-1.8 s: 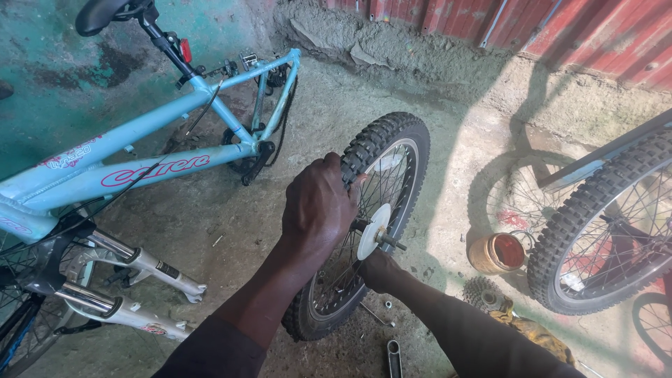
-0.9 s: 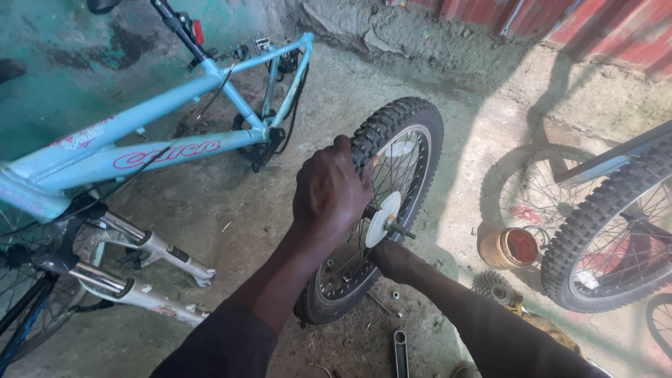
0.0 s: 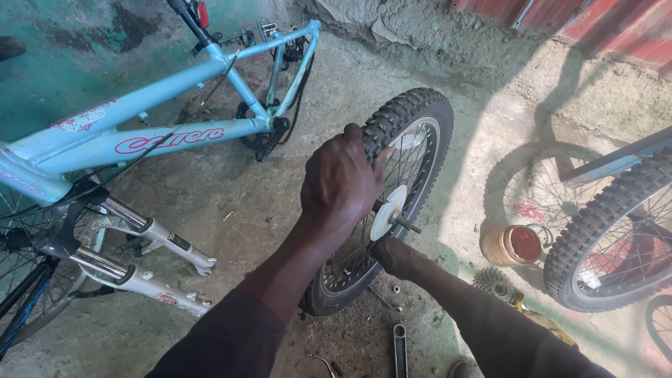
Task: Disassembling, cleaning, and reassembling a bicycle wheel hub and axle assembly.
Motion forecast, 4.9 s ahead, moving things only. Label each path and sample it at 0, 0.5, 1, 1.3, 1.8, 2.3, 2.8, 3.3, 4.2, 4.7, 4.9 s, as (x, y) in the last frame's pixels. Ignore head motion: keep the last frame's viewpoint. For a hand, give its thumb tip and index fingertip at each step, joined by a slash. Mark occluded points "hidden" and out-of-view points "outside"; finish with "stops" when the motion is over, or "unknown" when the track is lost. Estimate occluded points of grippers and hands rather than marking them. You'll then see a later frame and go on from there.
spoked bicycle wheel with white hub disc: (380, 207) (380, 207) (380, 205) (379, 206) (378, 205) (379, 206) (378, 206) (379, 204) (380, 205) (361, 205) (355, 206)
black knobby bicycle tire: (377, 202) (377, 201) (377, 200) (377, 200) (376, 199) (377, 199) (377, 198) (378, 198) (376, 200) (358, 201) (352, 204)
left hand: (385, 154)/(353, 151) (384, 153)/(353, 151) (388, 154)/(354, 152) (388, 154)/(355, 151) (387, 152)/(354, 149) (388, 152)/(355, 150) (390, 151)/(357, 149) (389, 153)/(357, 150) (388, 150)/(354, 146) (338, 147)/(315, 145) (321, 150)/(301, 148)

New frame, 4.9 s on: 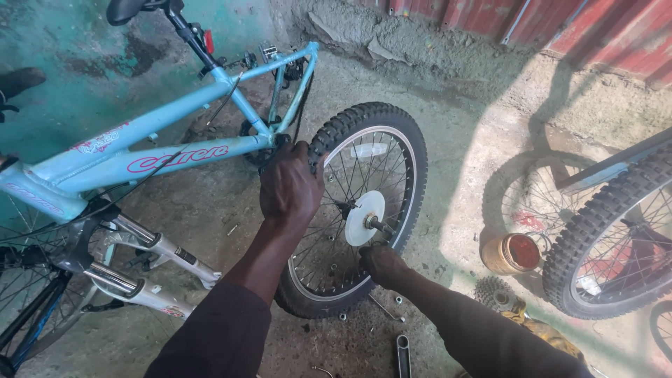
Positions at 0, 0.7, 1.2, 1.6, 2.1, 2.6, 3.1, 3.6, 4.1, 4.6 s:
spoked bicycle wheel with white hub disc: (355, 212) (357, 222) (372, 222) (376, 220) (378, 221) (381, 221) (386, 221) stops
black knobby bicycle tire: (352, 210) (349, 223) (364, 220) (368, 218) (370, 218) (373, 218) stops
left hand: (322, 160)/(304, 158) (322, 169)/(309, 175) (352, 175)/(347, 184) (362, 170)/(357, 183) (371, 169)/(362, 184) (374, 171)/(366, 184) (383, 174)/(373, 184) (385, 173)/(374, 184) (387, 173)/(376, 184) (388, 169)/(375, 179)
right hand: (360, 263)/(363, 258) (369, 268)/(375, 271) (376, 264)/(381, 265) (377, 265)/(382, 264) (378, 267)/(381, 266) (377, 269)/(380, 268) (378, 268)/(382, 268) (378, 269)/(380, 267) stops

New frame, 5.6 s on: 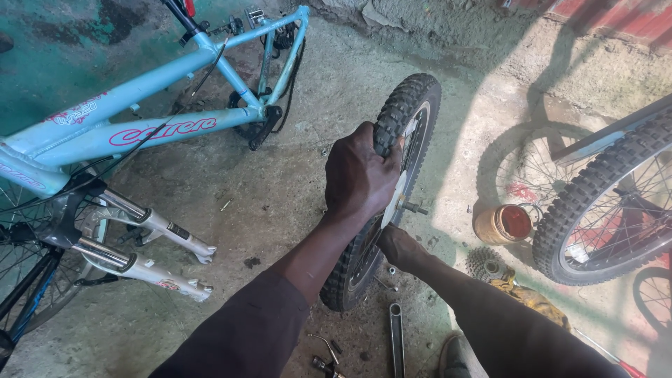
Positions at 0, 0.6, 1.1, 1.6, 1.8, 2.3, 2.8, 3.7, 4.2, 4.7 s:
spoked bicycle wheel with white hub disc: (387, 196) (390, 197) (392, 198) (403, 196) (407, 191) (404, 196) (402, 208) (402, 213) (413, 234) (386, 288)
black knobby bicycle tire: (379, 192) (382, 193) (384, 193) (395, 192) (399, 187) (395, 191) (393, 205) (389, 211) (399, 233) (378, 275)
left hand: (393, 146)/(381, 156) (397, 147)/(383, 157) (397, 148)/(388, 158) (420, 136)/(408, 144) (430, 121)/(421, 129) (414, 131)/(408, 143) (398, 160)/(393, 169) (400, 157)/(397, 167) (408, 185)/(404, 192) (379, 290)/(367, 275)
right hand: (378, 244)/(372, 244) (373, 244)/(371, 243) (372, 245)/(374, 244) (374, 240)/(380, 243) (371, 235)/(377, 232) (376, 241)/(377, 238) (374, 239)/(377, 236) (377, 249)/(378, 250) (402, 271)/(399, 269) (457, 192)/(452, 191)

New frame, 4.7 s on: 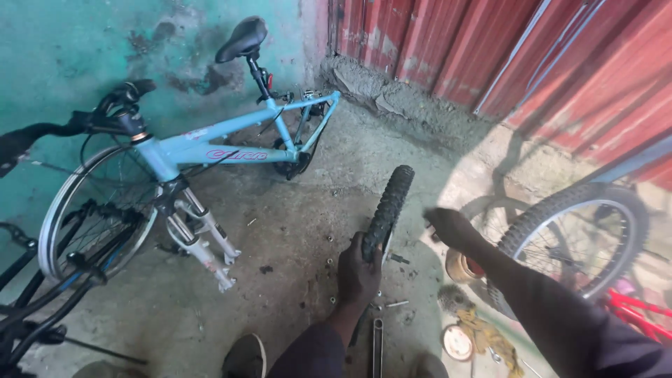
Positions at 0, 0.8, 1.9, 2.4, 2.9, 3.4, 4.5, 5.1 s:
spoked bicycle wheel with white hub disc: (383, 250) (348, 287) (348, 264) (358, 266) (361, 265) (367, 257) (373, 258) (372, 259)
black knobby bicycle tire: (379, 242) (355, 280) (356, 260) (369, 266) (370, 266) (376, 258) (385, 259) (385, 262)
left hand: (379, 250)/(372, 242) (365, 247)/(362, 250) (352, 242)/(366, 242) (420, 268)/(408, 261) (389, 259)/(393, 273) (405, 261)/(411, 263) (409, 259)/(411, 268) (400, 254)/(408, 274)
right hand: (432, 219)/(429, 222) (374, 259)/(393, 247) (370, 224)/(378, 221) (369, 226)/(393, 245) (395, 206)/(395, 239) (407, 216)/(412, 241) (411, 197)/(408, 228) (421, 201)/(417, 228)

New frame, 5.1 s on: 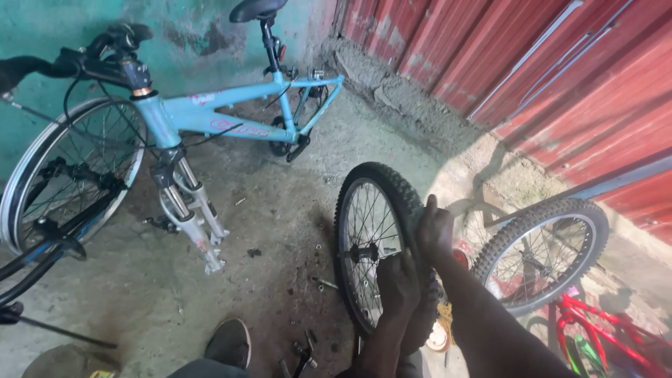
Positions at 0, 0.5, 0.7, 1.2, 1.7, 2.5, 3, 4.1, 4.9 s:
spoked bicycle wheel with white hub disc: (373, 253) (350, 233) (357, 240) (365, 244) (358, 252) (359, 253) (342, 228) (347, 237) (338, 232)
black knobby bicycle tire: (387, 257) (366, 239) (371, 242) (377, 246) (374, 256) (377, 254) (363, 234) (366, 253) (347, 238)
left hand: (408, 252)/(411, 273) (371, 225)/(379, 235) (380, 231)/(377, 232) (396, 242)/(399, 258) (381, 244)/(392, 258) (386, 244)/(391, 256) (350, 212)/(356, 232) (353, 222)/(360, 240) (312, 198)/(318, 213)
right hand: (432, 198)/(421, 224) (404, 209)/(391, 238) (420, 212)/(407, 242) (428, 229)/(422, 251) (419, 222)/(407, 244) (408, 181)/(395, 208) (411, 244)/(380, 275) (377, 176)/(372, 195) (376, 298)/(361, 308)

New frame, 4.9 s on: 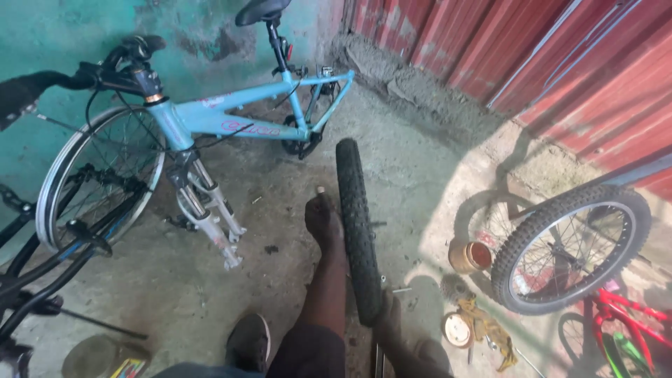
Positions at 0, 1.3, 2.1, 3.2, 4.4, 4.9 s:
spoked bicycle wheel with white hub disc: (351, 226) (359, 220) (347, 121) (360, 196) (392, 208) (362, 206)
black knobby bicycle tire: (359, 231) (373, 223) (422, 244) (582, 193) stops
left hand: (324, 193)/(330, 208) (400, 212)/(390, 203) (343, 125)/(370, 133) (361, 157)/(377, 178) (341, 194)/(344, 183) (327, 210)/(327, 206)
right hand: (391, 291)/(376, 300) (386, 190)/(413, 195) (460, 204)/(465, 218) (452, 173)/(447, 167) (398, 227)/(411, 196) (391, 205)/(392, 199)

